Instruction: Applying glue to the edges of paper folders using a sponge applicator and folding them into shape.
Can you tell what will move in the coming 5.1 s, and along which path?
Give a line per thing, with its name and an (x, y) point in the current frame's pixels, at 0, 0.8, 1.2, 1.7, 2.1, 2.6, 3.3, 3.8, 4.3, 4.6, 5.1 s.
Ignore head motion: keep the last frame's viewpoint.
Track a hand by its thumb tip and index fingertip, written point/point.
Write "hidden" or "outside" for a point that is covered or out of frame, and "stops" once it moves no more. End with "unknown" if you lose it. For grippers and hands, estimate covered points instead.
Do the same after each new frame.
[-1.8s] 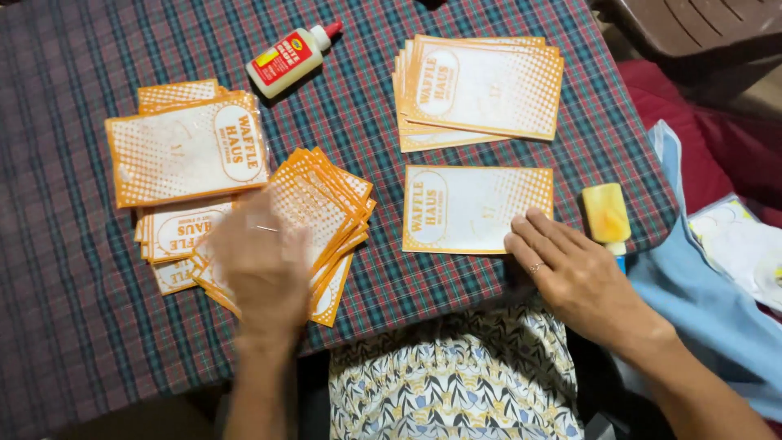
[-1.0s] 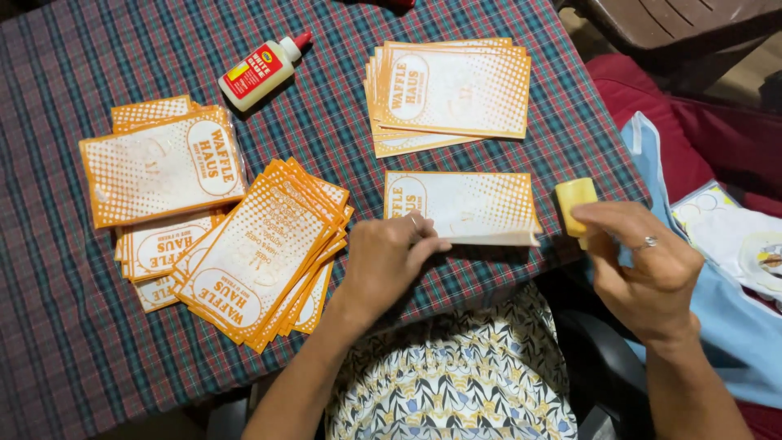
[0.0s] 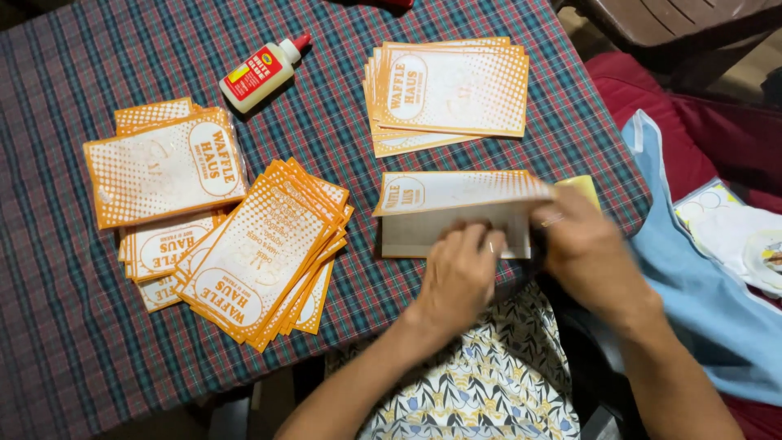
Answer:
left hand: (486, 245)/(497, 239) (481, 232)/(476, 229) (397, 250)/(405, 251) (392, 259)/(411, 240) (392, 267)/(409, 243) (398, 267)/(419, 231) (401, 269)/(417, 239) (417, 275)/(413, 253) (415, 280)/(420, 238) (412, 281)/(418, 239) (410, 278)/(418, 250)
right hand: (561, 237)/(531, 217) (503, 263)/(490, 239) (469, 284)/(460, 259) (420, 313)/(408, 281) (420, 310)/(409, 283) (420, 309)/(411, 284) (420, 310)/(413, 287) (414, 307)/(406, 290) (423, 311)/(415, 284) (437, 310)/(437, 277) (461, 294)/(458, 263)

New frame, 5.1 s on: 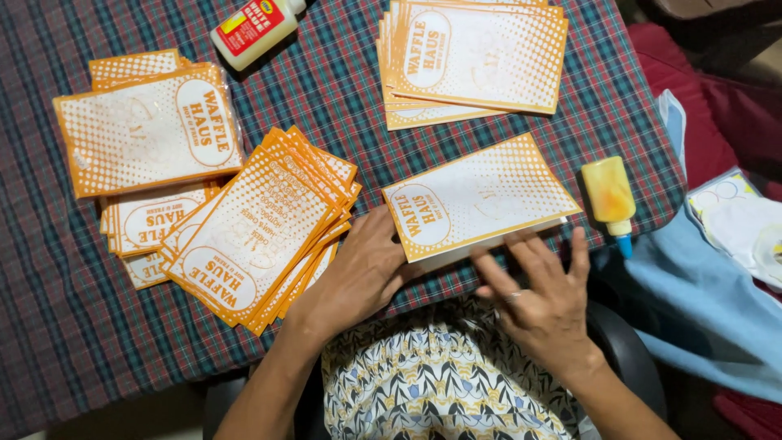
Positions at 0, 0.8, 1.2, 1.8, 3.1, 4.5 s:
orange and white Waffle Haus paper folder: (479, 198) (482, 204) (481, 201) (479, 202) (468, 204) (459, 183)
yellow glue bottle with blue nozzle: (608, 197) (608, 197) (608, 197) (608, 197) (608, 197) (588, 133)
left hand: (423, 266)/(433, 236) (419, 271)/(453, 250) (407, 277)/(444, 249) (409, 262)/(432, 248) (517, 221)/(498, 230) (525, 220)/(495, 154)
right hand: (475, 285)/(476, 252) (549, 265)/(558, 228) (539, 275)/(545, 248) (456, 297)/(453, 259) (507, 310)/(492, 292) (581, 136)/(602, 124)

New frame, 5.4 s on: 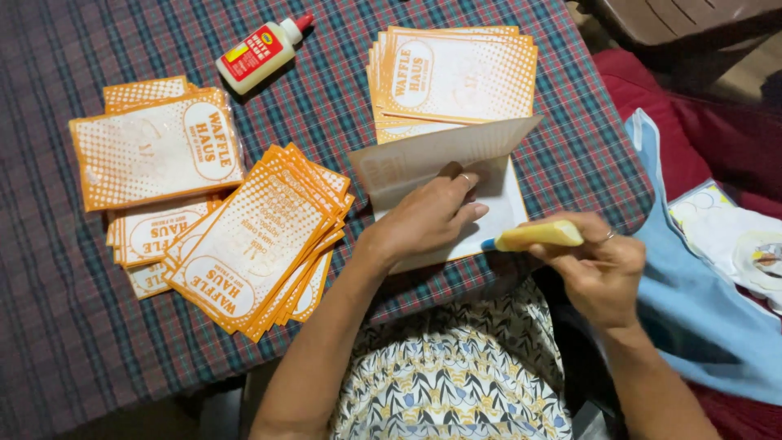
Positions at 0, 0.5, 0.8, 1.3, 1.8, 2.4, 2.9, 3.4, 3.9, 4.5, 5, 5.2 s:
orange and white Waffle Haus paper folder: (445, 189) (446, 183) (449, 205) (455, 217) (450, 214) (448, 220) (451, 216) (471, 267) (248, 238) (238, 252) stops
orange and white Waffle Haus paper folder: (459, 79) (459, 79) (459, 79) (459, 79) (459, 79) (459, 79) (459, 79) (461, 83) (450, 214) (449, 221) stops
yellow glue bottle with blue nozzle: (535, 236) (432, 264) (564, 214) (586, 200) stops
left hand: (484, 209)/(480, 183) (481, 197)/(488, 178) (482, 221)/(492, 214) (425, 264)/(434, 259) (404, 276)/(429, 256) (477, 247)/(504, 209) (467, 230)/(402, 176) (452, 319)/(485, 250) (240, 245)/(188, 192) (427, 266)/(435, 259) (438, 257)/(428, 258) (440, 234)/(425, 230)
right hand: (530, 247)/(544, 227) (434, 270)/(439, 250) (580, 206)/(594, 175) (593, 186)/(607, 150) (531, 247)/(517, 237) (514, 234)/(503, 172) (507, 238)/(497, 171) (505, 139)/(485, 91) (508, 254)/(476, 235) (551, 256)/(537, 227) (575, 247)/(547, 246) (530, 265)/(498, 237)

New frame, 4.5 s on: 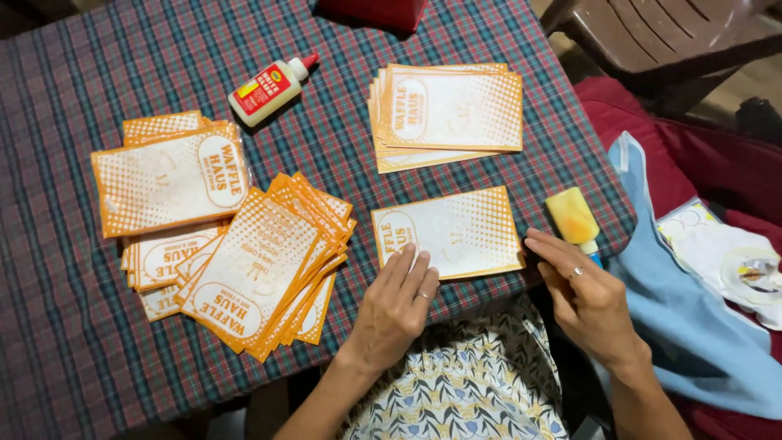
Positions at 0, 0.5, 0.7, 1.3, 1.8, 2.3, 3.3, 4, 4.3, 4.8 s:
orange and white Waffle Haus paper folder: (447, 236) (451, 242) (450, 240) (447, 226) (436, 214) (433, 212) (434, 208) (432, 201) (436, 230) (446, 234)
yellow glue bottle with blue nozzle: (573, 221) (573, 221) (573, 221) (573, 221) (588, 190) (543, 185) (538, 240) (413, 284) (552, 232) (559, 228)
left hand: (428, 279)/(435, 272) (438, 270)/(428, 271) (439, 249)/(425, 244) (468, 266)/(465, 286) (490, 235)/(473, 182) (495, 245)/(468, 192) (480, 230)/(474, 190) (463, 212)/(474, 197) (484, 284)/(487, 270) (429, 286)/(427, 275)
right hand: (543, 268)/(530, 241) (565, 260)/(539, 259) (525, 277)/(494, 250) (563, 220)/(591, 178) (578, 206)/(597, 185) (535, 196)/(555, 178) (537, 259)/(546, 247) (414, 287)/(417, 268) (572, 211)/(584, 188) (556, 226)/(547, 223)

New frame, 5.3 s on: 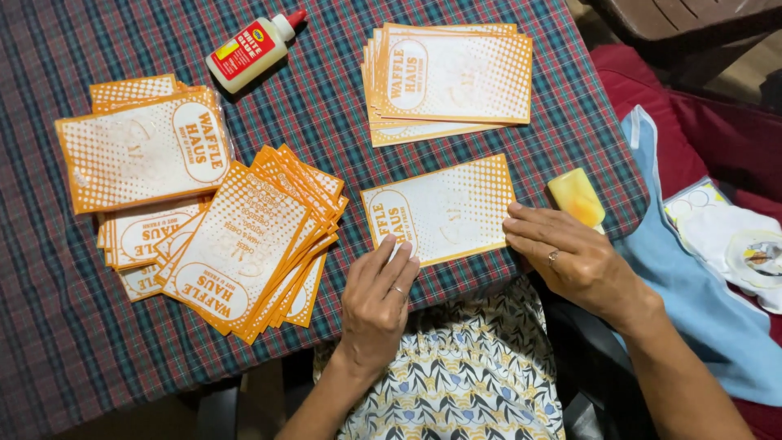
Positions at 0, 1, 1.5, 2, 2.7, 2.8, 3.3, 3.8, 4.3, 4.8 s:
orange and white Waffle Haus paper folder: (440, 213) (441, 215) (441, 217) (442, 217) (445, 223) (451, 244) (250, 231) stops
orange and white Waffle Haus paper folder: (456, 77) (456, 77) (456, 77) (456, 77) (454, 78) (454, 75) (440, 174) (443, 210) stops
left hand: (396, 270)/(418, 260) (407, 272)/(417, 261) (489, 192)/(486, 164) (394, 214)/(369, 188) (516, 314)/(452, 209) (482, 311)/(462, 225) (253, 283)/(243, 220) (430, 254)/(437, 238) (437, 251)/(439, 243) (438, 235)/(422, 234)
right hand: (517, 248)/(505, 237) (520, 240)/(496, 167) (515, 242)/(491, 167) (529, 246)/(493, 165) (489, 139)/(477, 106) (507, 125)/(485, 95) (525, 214)/(476, 191) (547, 244)/(532, 214) (552, 247)/(548, 219) (538, 231)/(496, 229)

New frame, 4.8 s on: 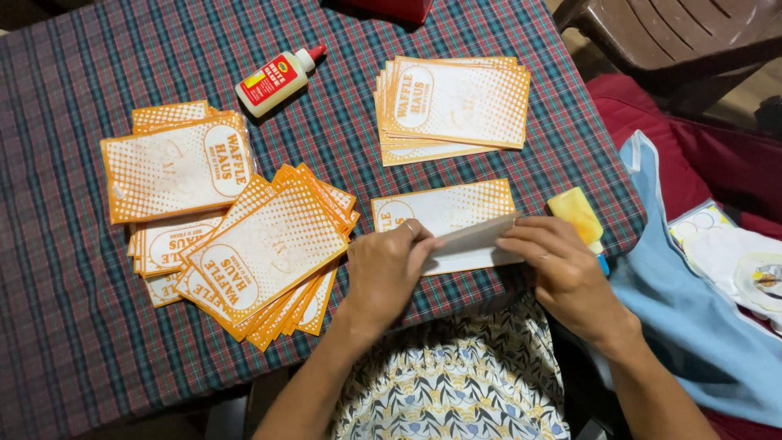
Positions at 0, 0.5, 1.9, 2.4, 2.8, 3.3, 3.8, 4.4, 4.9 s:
orange and white Waffle Haus paper folder: (446, 227) (453, 219) (448, 212) (453, 208) (452, 207) (452, 207) (445, 213) (449, 226) (443, 223)
yellow glue bottle with blue nozzle: (578, 221) (578, 221) (548, 165) (577, 218) (580, 221) (503, 250) (462, 262) (571, 208) (571, 208)
left hand: (445, 248)/(430, 247) (475, 253)/(477, 270) (504, 230)/(468, 223) (505, 229)/(469, 220) (498, 226)/(466, 226) (480, 206)/(468, 185) (475, 198)/(468, 185) (485, 313)/(481, 319) (408, 277)/(428, 269)
right hand: (539, 244)/(499, 242) (570, 226)/(589, 175) (553, 167)/(561, 159) (585, 225)/(593, 212) (589, 226)/(595, 221) (515, 249)/(522, 235) (470, 265)/(478, 241) (586, 200)/(590, 195) (522, 254)/(509, 244)

